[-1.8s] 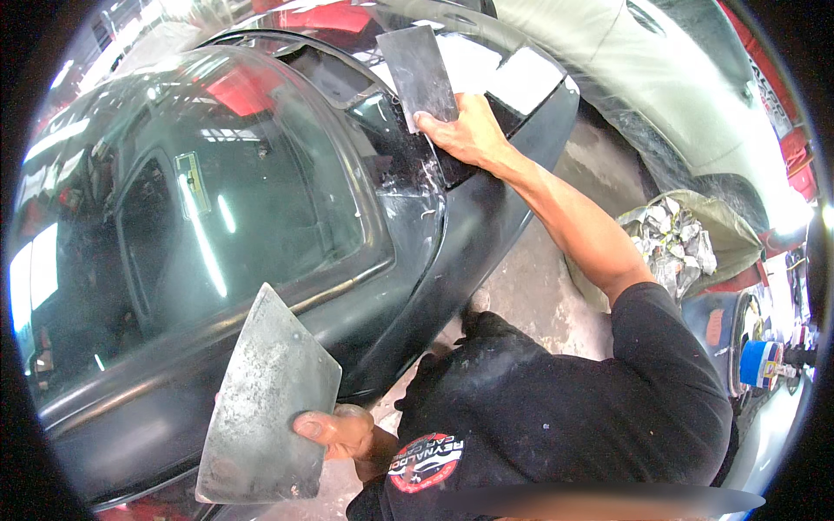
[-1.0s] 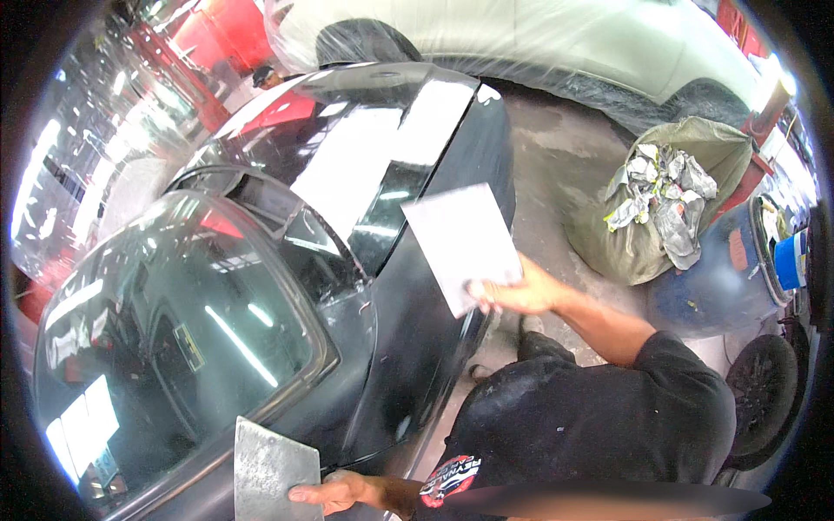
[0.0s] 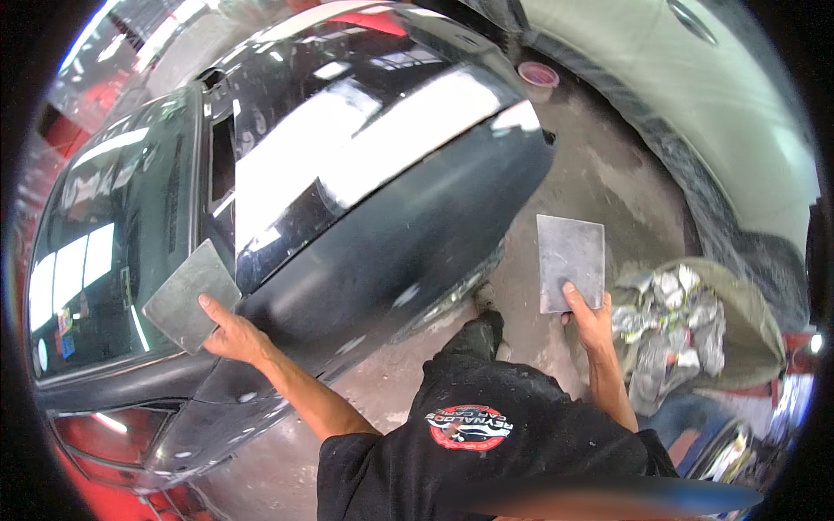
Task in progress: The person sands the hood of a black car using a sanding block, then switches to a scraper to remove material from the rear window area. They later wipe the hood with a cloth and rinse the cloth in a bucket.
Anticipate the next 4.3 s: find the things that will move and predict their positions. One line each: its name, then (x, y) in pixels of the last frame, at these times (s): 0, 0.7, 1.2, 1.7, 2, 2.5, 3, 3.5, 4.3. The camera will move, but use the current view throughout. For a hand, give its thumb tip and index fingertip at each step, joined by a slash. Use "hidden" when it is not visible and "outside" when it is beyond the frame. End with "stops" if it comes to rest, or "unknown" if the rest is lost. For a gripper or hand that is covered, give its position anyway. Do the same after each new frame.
worn grey-green metal putty scraper: (193, 297) (535, 131) (495, 69) (487, 73) (469, 72) stops
left hand: (197, 301)/(189, 298) (422, 95)/(375, 83) unknown
right hand: (567, 284)/(561, 293) (549, 132)/(539, 126) (508, 66)/(490, 63) (501, 68)/(481, 66) (478, 65)/(462, 67) (475, 70)/(458, 75) (476, 73)/(459, 78) (476, 72)/(460, 75) (483, 71)/(463, 75)

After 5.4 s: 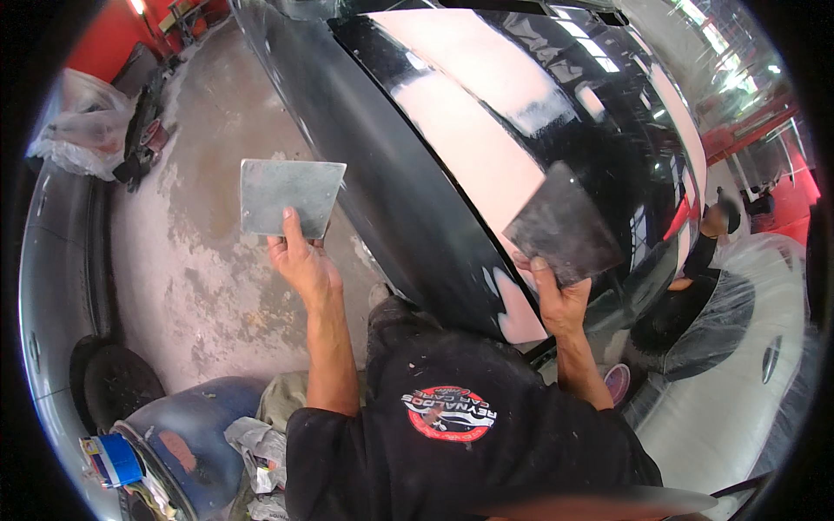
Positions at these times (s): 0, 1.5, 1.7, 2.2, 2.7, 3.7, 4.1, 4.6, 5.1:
worn grey-green metal putty scraper: (289, 198) (281, 185) (273, 187) (304, 87) (333, 43) (328, 50) (326, 53) (379, 51) (570, 212)
smooth dark steel putty scraper: (563, 228) (469, 135) (570, 174) (516, 333) (453, 269) (420, 230) (436, 252) (596, 196) (633, 228)
left hand: (285, 212)/(284, 204) (278, 203)/(271, 200) (270, 203)/(262, 201) (315, 76)/(328, 64) (344, 33)/(339, 34) (333, 42)/(337, 39) (331, 44)/(336, 39) (413, 56)/(400, 46) (546, 214)/(531, 183)
right hand: (536, 261)/(532, 247) (475, 186)/(476, 176) (533, 214)/(529, 212) (524, 313)/(535, 299) (487, 256)/(476, 226) (465, 228)/(455, 194) (476, 243)/(465, 205) (554, 214)/(553, 194) (588, 249)/(599, 221)

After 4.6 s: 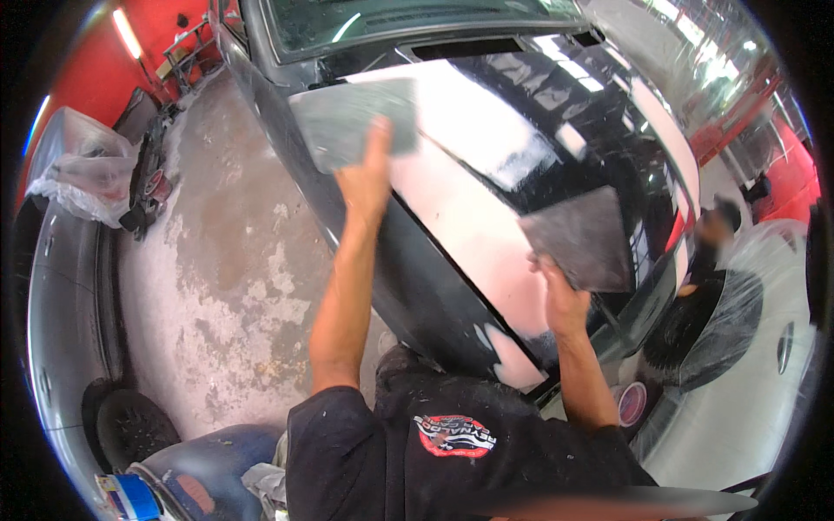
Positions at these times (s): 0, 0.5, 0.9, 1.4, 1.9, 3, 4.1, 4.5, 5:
worn grey-green metal putty scraper: (356, 122) (556, 259) (621, 231) (623, 238) (622, 238) (618, 239) (637, 249) stops
smooth dark steel putty scraper: (581, 240) (621, 264) (663, 261) (664, 270) (659, 272) (657, 273) (667, 288) stops
left hand: (387, 127)/(377, 113) (531, 266)/(516, 235) (372, 118)/(363, 98) (456, 189)/(456, 170) (374, 103)/(347, 82) (378, 73)/(357, 64) (562, 202)/(560, 158) (434, 87)/(397, 64) (508, 233)/(496, 180)
right hand: (541, 263)/(538, 244) (578, 292)/(587, 261) (631, 260)/(639, 248) (632, 268)/(638, 257) (629, 268)/(635, 258) (624, 269)/(628, 258) (641, 273)/(645, 266) stops

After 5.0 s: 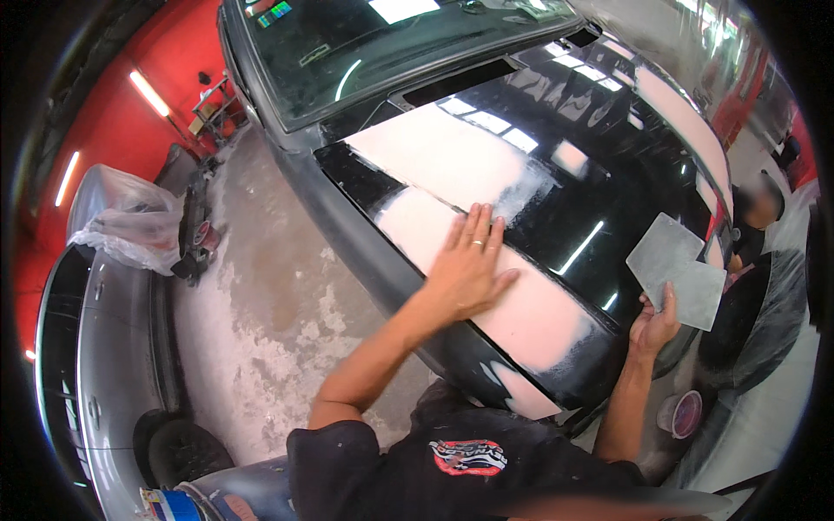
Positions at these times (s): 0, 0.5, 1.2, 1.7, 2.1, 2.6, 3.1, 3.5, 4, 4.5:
worn grey-green metal putty scraper: (663, 259) (682, 272) (664, 296) (665, 279) (669, 284) (671, 297) (678, 299) (675, 299) (671, 298) (666, 297)
smooth dark steel putty scraper: (697, 296) (706, 318) (694, 339) (678, 335) (679, 329) (699, 343) (702, 345) (702, 343) (696, 341) (690, 340)
left hand: (514, 268)/(497, 216) (575, 275)/(585, 228) (525, 160)/(512, 139) (448, 150)/(429, 122) (510, 295)/(524, 248) (383, 213)/(363, 184) (548, 447)/(575, 421) (463, 245)/(431, 205) (530, 240)/(532, 196) (546, 178)/(534, 141)
right hand: (669, 286)/(672, 275) (690, 303)/(692, 293) (665, 327)/(670, 319) (649, 316)/(656, 309) (650, 315)/(665, 309) (667, 328)/(674, 320) (674, 326)/(681, 319) (674, 324)/(680, 318) (670, 325)/(672, 317) (665, 326)/(664, 321)

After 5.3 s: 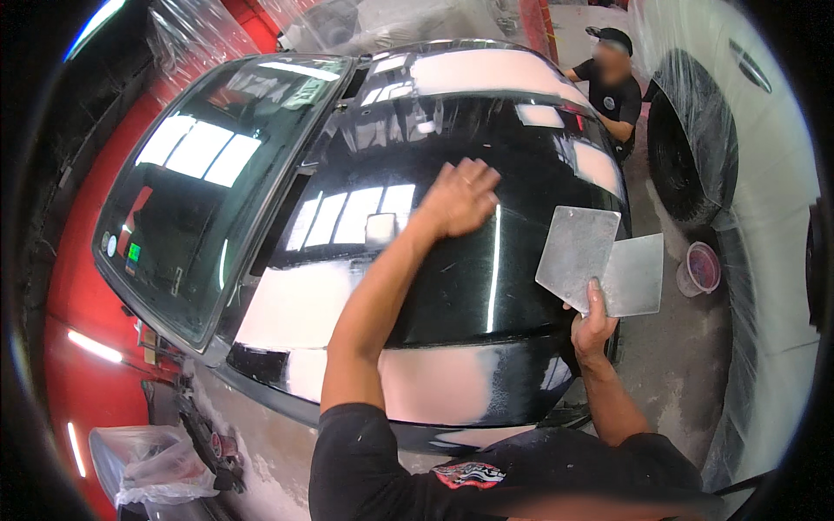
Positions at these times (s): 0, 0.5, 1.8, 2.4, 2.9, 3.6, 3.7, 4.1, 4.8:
worn grey-green metal putty scraper: (576, 255) (561, 248) (574, 245) stops
smooth dark steel putty scraper: (633, 276) (617, 270) (636, 260) (636, 254) stops
left hand: (492, 198)/(492, 173) (319, 282)/(302, 263) (306, 251)/(277, 250) (377, 325)/(330, 300) (390, 395)/(348, 370) (344, 355)/(309, 341) stops
right hand: (590, 284)/(588, 274) (575, 285)/(570, 276) (592, 274)/(595, 260) (595, 267)/(599, 252) (596, 265)/(598, 251) (597, 261)/(598, 250) (598, 261)/(597, 251) (600, 260)/(594, 253) (599, 264)/(593, 258)

